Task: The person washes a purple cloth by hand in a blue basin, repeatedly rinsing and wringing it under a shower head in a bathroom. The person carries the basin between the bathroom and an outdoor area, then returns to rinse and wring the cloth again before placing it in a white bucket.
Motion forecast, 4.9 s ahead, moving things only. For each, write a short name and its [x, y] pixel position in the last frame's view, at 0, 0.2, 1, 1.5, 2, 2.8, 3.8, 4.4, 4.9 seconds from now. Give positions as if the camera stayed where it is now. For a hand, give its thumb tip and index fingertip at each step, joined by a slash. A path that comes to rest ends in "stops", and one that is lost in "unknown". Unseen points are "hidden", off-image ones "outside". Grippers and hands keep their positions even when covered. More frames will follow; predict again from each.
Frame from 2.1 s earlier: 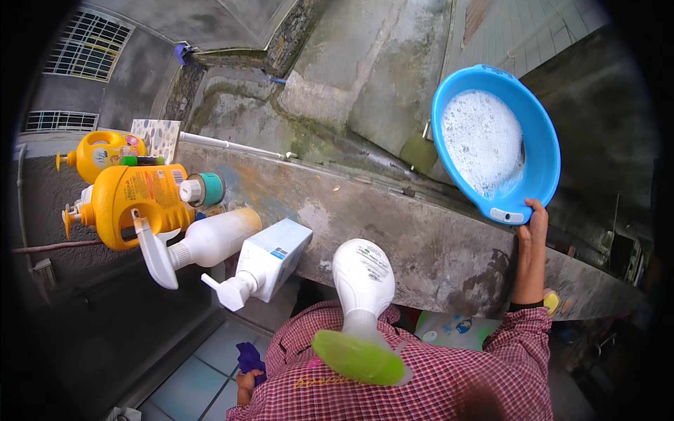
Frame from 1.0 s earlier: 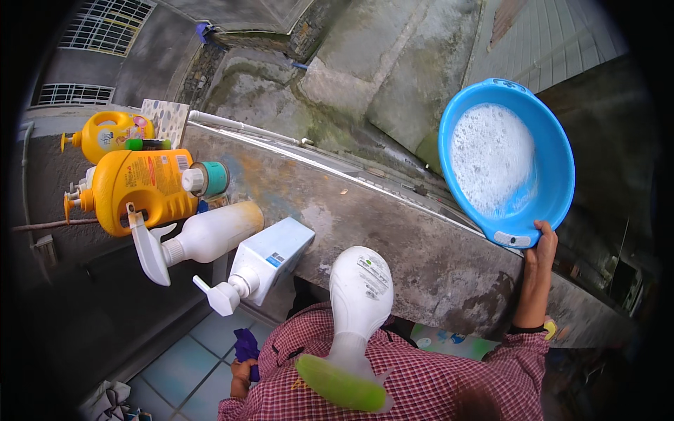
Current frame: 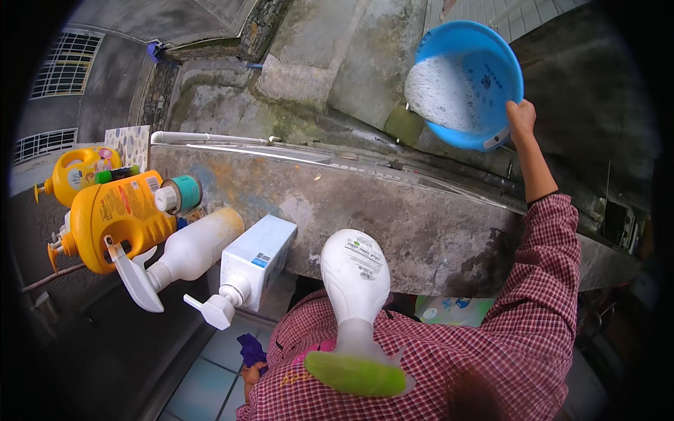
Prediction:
blue plastic basin: [469, 85] [463, 76] [443, 64] [432, 87] [477, 78] [134, 310] [119, 285] [96, 254] [96, 249]
purple cloth: [252, 350] [252, 352] [250, 354] [249, 348] [251, 334] [223, 356] [112, 299] [173, 203] [173, 203]
left hand: [264, 362]/[257, 359] [263, 364]/[256, 361] [259, 366]/[254, 362] [259, 361]/[251, 357] [259, 343]/[253, 334] [229, 360]/[226, 353] [113, 304]/[113, 308] [92, 309]/[97, 308] [94, 318]/[95, 315]
right hand: [509, 104]/[509, 106] [493, 90]/[502, 77] [481, 94]/[478, 67] [475, 111]/[475, 81] [535, 127]/[532, 121] [169, 393]/[168, 365] [124, 278]/[126, 271] [99, 249]/[102, 244] [98, 243]/[100, 239]

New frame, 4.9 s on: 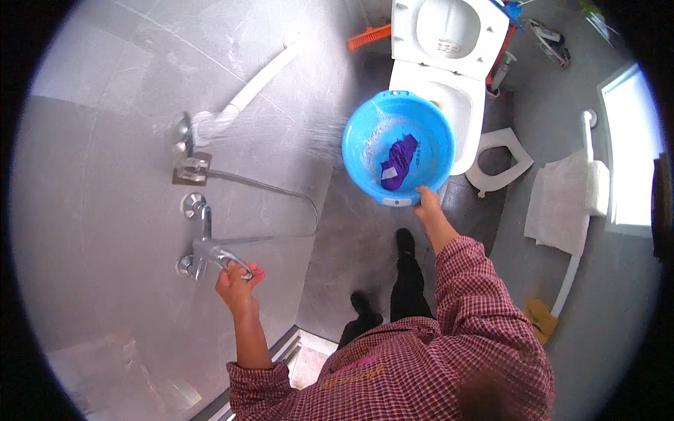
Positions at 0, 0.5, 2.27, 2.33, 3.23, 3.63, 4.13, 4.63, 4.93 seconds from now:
blue plastic basin: [398, 147] [400, 131] [400, 138] [400, 138] [400, 145] stops
purple cloth: [398, 162] [398, 162] [398, 162] [398, 162] [386, 152] [393, 146] [394, 157] [385, 152] [382, 144]
chrome faucet lever: [232, 263] [232, 256] [240, 249] stops
left hand: [231, 261]/[243, 264] [229, 271]/[240, 272] [371, 195]/[366, 199] [375, 187]/[366, 191] [392, 163]/[370, 161] [381, 141]/[385, 151] [382, 150]/[385, 149] [366, 142]/[383, 143] [376, 149]/[385, 147]
right hand: [417, 186]/[420, 182] [416, 167]/[419, 165] [408, 175]/[409, 178] [406, 175]/[407, 179] [404, 149]/[403, 141] [406, 154]/[406, 153] [397, 147]/[401, 151] [390, 155]/[392, 153] [380, 151]/[386, 153]

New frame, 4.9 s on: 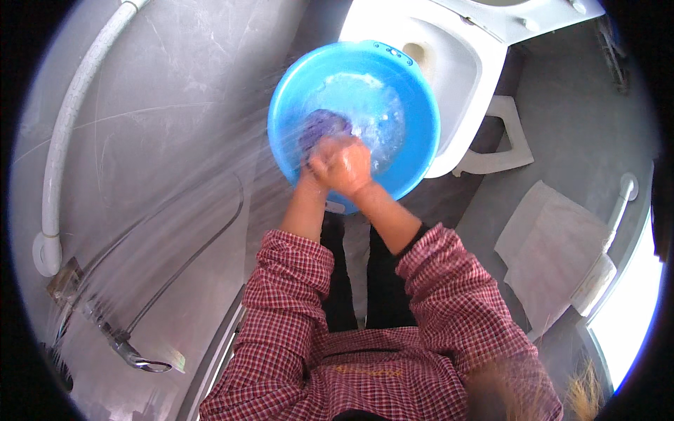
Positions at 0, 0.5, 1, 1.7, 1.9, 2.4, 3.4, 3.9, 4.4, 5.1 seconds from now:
purple cloth: [324, 133] [336, 138] [334, 151] [318, 144] [327, 126] [336, 128] [345, 128] [329, 127] [342, 123] [342, 148]
left hand: [316, 133]/[332, 128] [301, 125]/[329, 127] [322, 130]/[334, 126] [296, 124]/[331, 117] [320, 131]/[339, 118] [308, 121]/[332, 125] [337, 122]/[329, 120] [316, 128]/[335, 122] [308, 113]/[334, 119] [322, 122]/[341, 115]
right hand: [314, 156]/[325, 155] [341, 139]/[349, 126] [333, 129]/[342, 130] [312, 168]/[314, 150] [304, 169]/[306, 159] [361, 126]/[377, 110] [357, 142]/[371, 113] [307, 156]/[315, 149] [352, 125]/[367, 110] [339, 117]/[347, 112]

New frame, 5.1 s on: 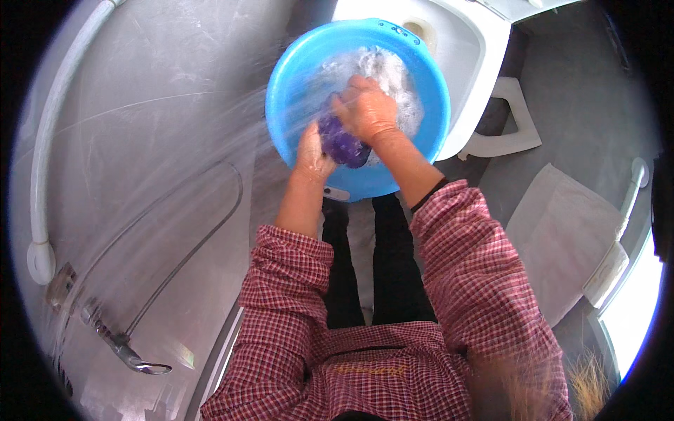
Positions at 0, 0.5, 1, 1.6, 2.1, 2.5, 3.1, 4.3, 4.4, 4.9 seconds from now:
blue plastic basin: [358, 109] [358, 109] [358, 109] [368, 99] [366, 99] [360, 108] [371, 137] [383, 148] [390, 156] [366, 153]
purple cloth: [341, 136] [318, 117] [329, 123] [374, 114] [374, 114] [374, 114] [374, 114] [374, 114] [374, 114] [344, 132]
left hand: [317, 109]/[337, 101] [284, 102]/[323, 94] [322, 111]/[341, 105] [345, 118]/[319, 104] [211, 318]/[208, 317] [174, 339]/[184, 336] unknown
right hand: [335, 102]/[343, 98] [317, 154]/[324, 137] [328, 125]/[334, 124] [425, 131]/[423, 131] [421, 135]/[420, 129] [401, 158]/[409, 150] [409, 188]/[416, 182] [409, 177]/[410, 172] [417, 181]/[419, 175] [338, 127]/[355, 113]

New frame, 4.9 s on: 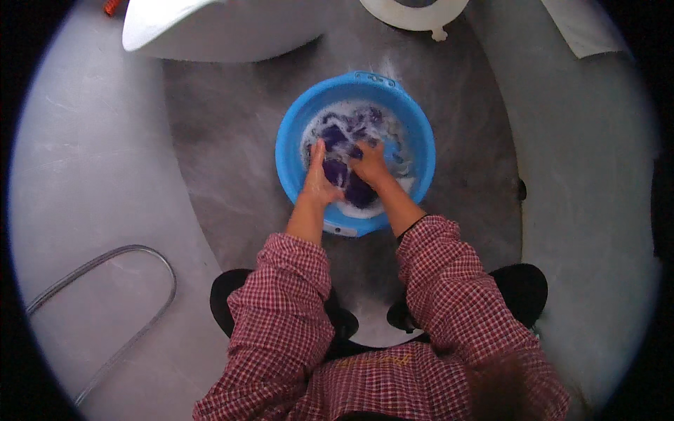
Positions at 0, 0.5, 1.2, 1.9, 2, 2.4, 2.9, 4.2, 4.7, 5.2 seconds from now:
purple cloth: [347, 165] [330, 154] [330, 154] [351, 171] [355, 171] [355, 155] [347, 166] [366, 156] [360, 122] [365, 136]
left hand: [320, 139]/[330, 143] [336, 144]/[357, 137] [320, 133]/[344, 134] [333, 152]/[325, 148] [337, 151]/[325, 141] [342, 148]/[322, 132] [342, 144]/[364, 142] [371, 167]/[369, 154] [356, 141]/[363, 126] [365, 127]/[360, 124]
right hand: [337, 159]/[349, 144] [323, 154]/[335, 150] [313, 173]/[328, 172] [380, 164]/[387, 137] [357, 186]/[365, 160] [368, 170]/[370, 138] [346, 217]/[329, 197] [353, 126]/[358, 118] [368, 95]/[379, 85] [377, 115]/[370, 116]

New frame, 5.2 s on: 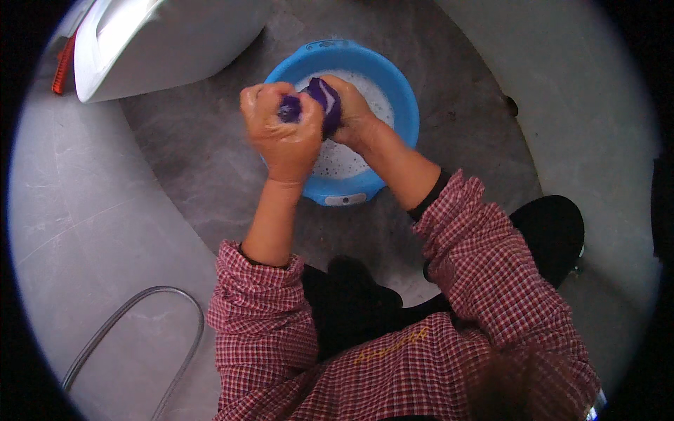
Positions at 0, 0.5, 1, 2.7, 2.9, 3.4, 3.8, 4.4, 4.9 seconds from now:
blue plastic basin: [339, 122] [339, 122] [339, 122] [430, 99] [439, 97] [429, 100] [421, 96] [435, 86] [418, 88]
purple cloth: [314, 108] [366, 119] [327, 149] [375, 75] [394, 67] [353, 89] [360, 78] [377, 58] [287, 83]
left hand: [305, 96]/[297, 94] [372, 138]/[376, 132] [367, 188]/[373, 183] [359, 12]/[376, 33] [376, 2]/[403, 28] [344, 28]/[362, 49] [348, 14]/[371, 34] outside/[385, 14] [278, 15]/[293, 26]
right hand: [316, 78]/[309, 83] [309, 138]/[309, 139] [314, 144]/[315, 138] [471, 135]/[474, 128] [479, 132]/[477, 125] [471, 133]/[476, 124] [462, 130]/[463, 119] [476, 122]/[475, 115] [455, 124]/[468, 116]

